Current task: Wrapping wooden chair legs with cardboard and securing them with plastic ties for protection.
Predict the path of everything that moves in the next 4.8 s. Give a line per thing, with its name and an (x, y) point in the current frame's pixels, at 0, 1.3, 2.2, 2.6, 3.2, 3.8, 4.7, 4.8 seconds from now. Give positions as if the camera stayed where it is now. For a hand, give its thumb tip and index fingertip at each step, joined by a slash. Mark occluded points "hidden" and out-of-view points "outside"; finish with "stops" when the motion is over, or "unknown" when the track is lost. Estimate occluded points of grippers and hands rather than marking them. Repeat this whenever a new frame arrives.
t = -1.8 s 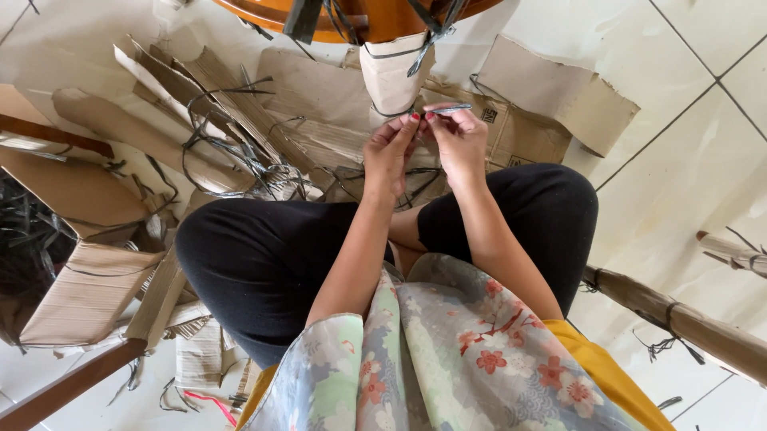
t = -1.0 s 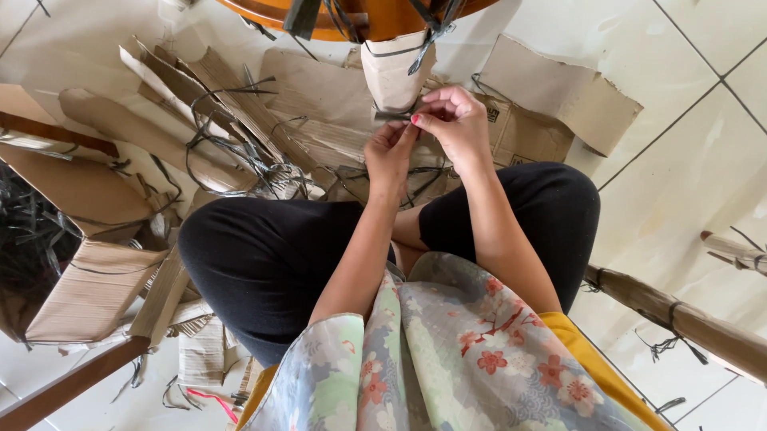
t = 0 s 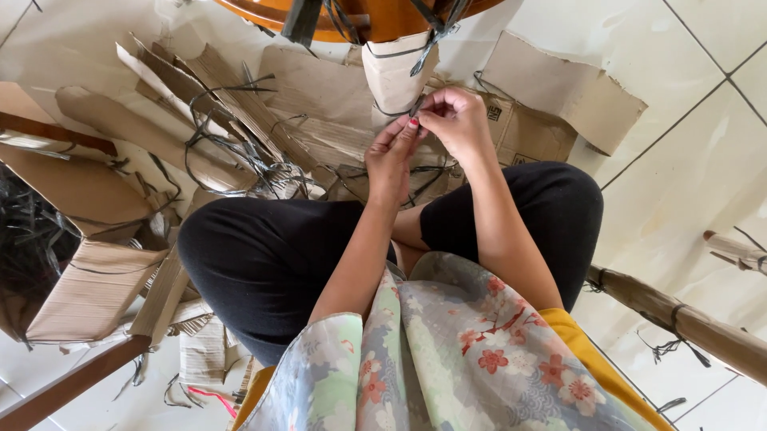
dark plastic tie: (405, 113) (404, 115) (403, 113) (403, 113) (374, 114) stops
dark plastic tie: hidden hidden hidden hidden hidden (360, 163) (369, 147) (372, 143)
left hand: (412, 123)/(409, 117) (416, 119)/(407, 123) (390, 120)/(398, 123) (386, 122)/(399, 123) (356, 147)/(348, 128) (339, 157)/(342, 153) (356, 158)/(362, 163) (356, 155)/(360, 162)
right hand: (422, 116)/(424, 112) (425, 121)/(411, 115) (424, 109)/(424, 103) (423, 95)/(423, 95) (408, 141)/(417, 133) (378, 178)/(380, 178) (390, 136)/(388, 139) (395, 126)/(391, 127)

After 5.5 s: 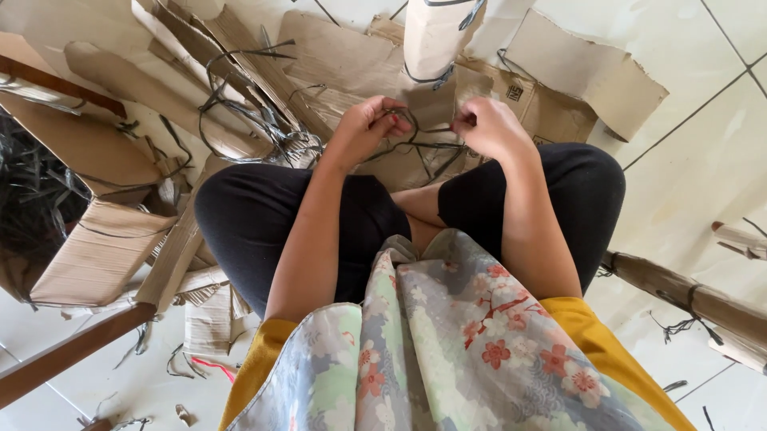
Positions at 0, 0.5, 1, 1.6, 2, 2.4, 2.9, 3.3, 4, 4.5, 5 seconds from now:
dark plastic tie: (415, 123) (413, 111) (411, 121) (414, 127) (450, 121) (465, 105) (388, 144) (364, 90) (461, 145) (434, 117) (459, 102)
left hand: (391, 117)/(405, 105) (392, 115)/(401, 100) (396, 112)/(402, 108) (371, 168)/(368, 163) (355, 172)/(351, 165) (446, 137)/(434, 88) (375, 95)/(400, 100) (359, 102)/(386, 104) (444, 163)/(445, 158) (420, 113)/(419, 114) (404, 108)/(405, 101)
right hand: (458, 130)/(458, 128) (436, 110)/(427, 111) (419, 122)/(421, 115) (452, 83)/(448, 84) (551, 62)/(536, 62) (508, 74)/(494, 75) (423, 122)/(422, 142) (401, 151)/(400, 152) (454, 86)/(444, 96) (454, 112)/(450, 119) (530, 98)/(529, 92)

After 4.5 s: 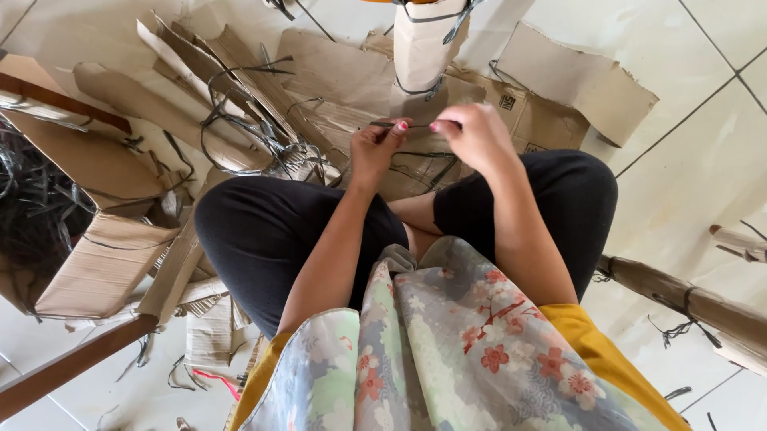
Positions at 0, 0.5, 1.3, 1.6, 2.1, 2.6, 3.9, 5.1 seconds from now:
dark plastic tie: (419, 126) (445, 111) (458, 76) (477, 17) (458, 52) (381, 95) (395, 120) (394, 119)
left hand: (406, 122)/(406, 123) (392, 118)/(392, 111) (375, 113)/(374, 103) (376, 112)/(376, 103) (373, 110)/(370, 100) (370, 98)/(356, 79) (395, 129)/(388, 125) (395, 122)/(385, 117)
right hand: (439, 120)/(435, 127) (512, 105)/(511, 99) (534, 54)/(539, 42) (558, 55)/(565, 42) (476, 64)/(473, 52) (450, 84)/(441, 75) (449, 96)/(448, 91) (444, 98)/(437, 88)

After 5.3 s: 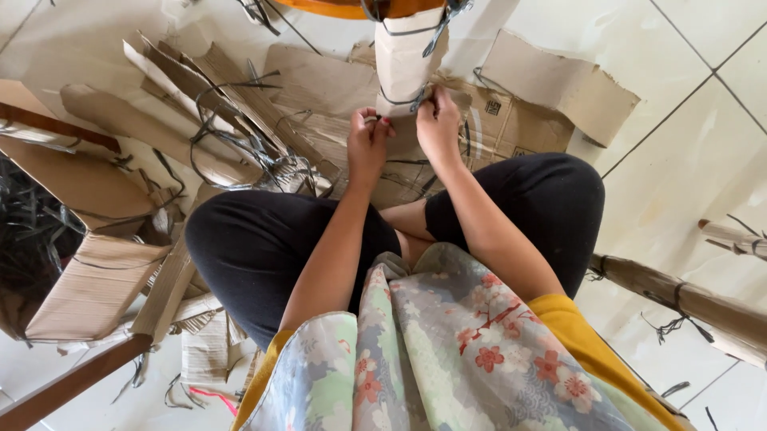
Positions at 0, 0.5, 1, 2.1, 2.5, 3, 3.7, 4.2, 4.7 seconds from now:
dark plastic tie: (381, 119) (380, 115) (384, 116) (384, 134) (379, 130) (374, 115) (383, 134) (393, 139) (399, 144)
left hand: (383, 120)/(377, 114) (384, 119)/(378, 111) (376, 112)/(384, 112) (395, 137)/(388, 134) (386, 135)/(388, 130) (380, 131)/(379, 123) (381, 130)/(375, 132) (385, 142)/(386, 139) (391, 151)/(392, 149)
right hand: (430, 100)/(419, 94) (428, 102)/(429, 90) (427, 107)/(433, 104) (413, 125)/(431, 114) (421, 117)/(425, 114) (409, 125)/(407, 105) (401, 152)/(409, 159) (398, 151)/(407, 162) (410, 159)/(409, 163)

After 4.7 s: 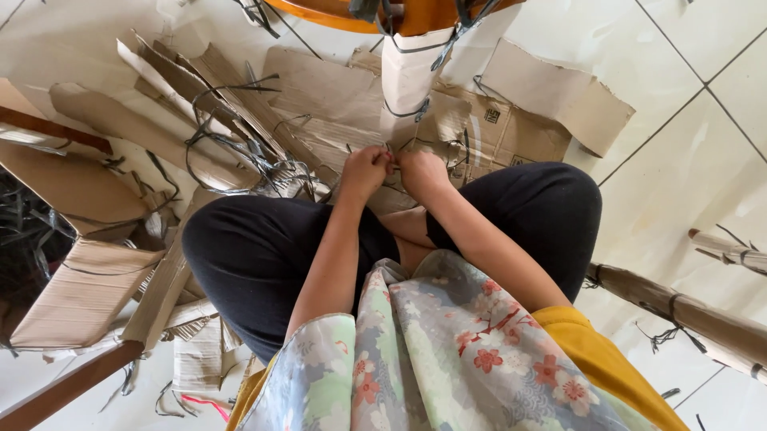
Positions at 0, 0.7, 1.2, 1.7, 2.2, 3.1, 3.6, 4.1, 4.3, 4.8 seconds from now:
dark plastic tie: (398, 151) (401, 147) (402, 146) (406, 143) (405, 139) (406, 141) (407, 152) (409, 152) (415, 146) (415, 141)
left hand: (389, 158)/(390, 156) (392, 152)/(411, 145) (402, 157)/(415, 151) (409, 153)/(415, 156) (397, 140)/(403, 138) (399, 144)/(402, 139) (411, 169)/(412, 165) (408, 163)/(412, 161) (406, 162)/(412, 161) (404, 158)/(410, 154)
right hand: (408, 166)/(407, 170) (408, 174)/(409, 179) (400, 166)/(412, 165) (416, 145)/(410, 140) (415, 145)/(406, 151) (415, 151)/(413, 156) (429, 169)/(416, 163) (420, 148)/(410, 149) (426, 137)/(418, 138) (441, 144)/(430, 138)

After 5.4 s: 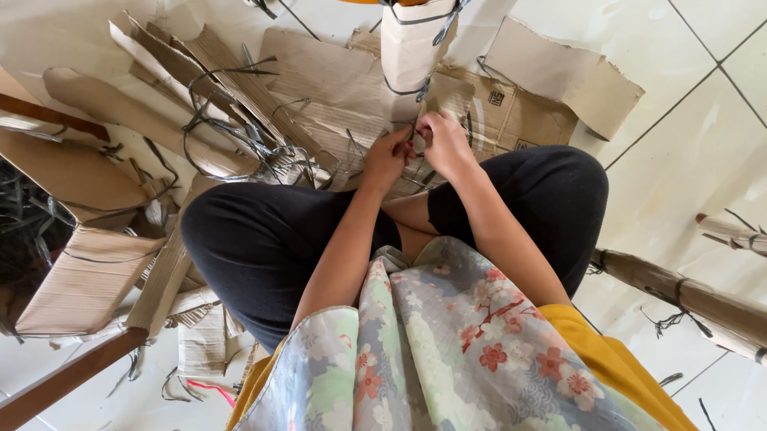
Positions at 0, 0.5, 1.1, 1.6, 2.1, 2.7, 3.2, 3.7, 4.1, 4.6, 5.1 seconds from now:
dark plastic tie: (412, 128) (412, 128) (415, 122) (417, 123) (425, 120) stops
left hand: (404, 144)/(411, 129) (405, 151)/(414, 130) (400, 148)/(412, 141) (404, 148)/(419, 145) (415, 123)/(428, 127) (424, 128)/(424, 120) (421, 124)/(426, 119) (421, 123)/(426, 122) (422, 123)/(426, 123) (422, 122)/(426, 125) (416, 124)/(424, 120)
right hand: (424, 134)/(418, 131) (418, 135)/(415, 131) (431, 115)/(430, 114) (430, 108)/(426, 111) (424, 113)/(424, 110) (436, 115)/(435, 114) (429, 129)/(429, 129) (426, 129)/(427, 130) (433, 119)/(436, 108) (424, 117)/(425, 108) (431, 119)/(425, 114)

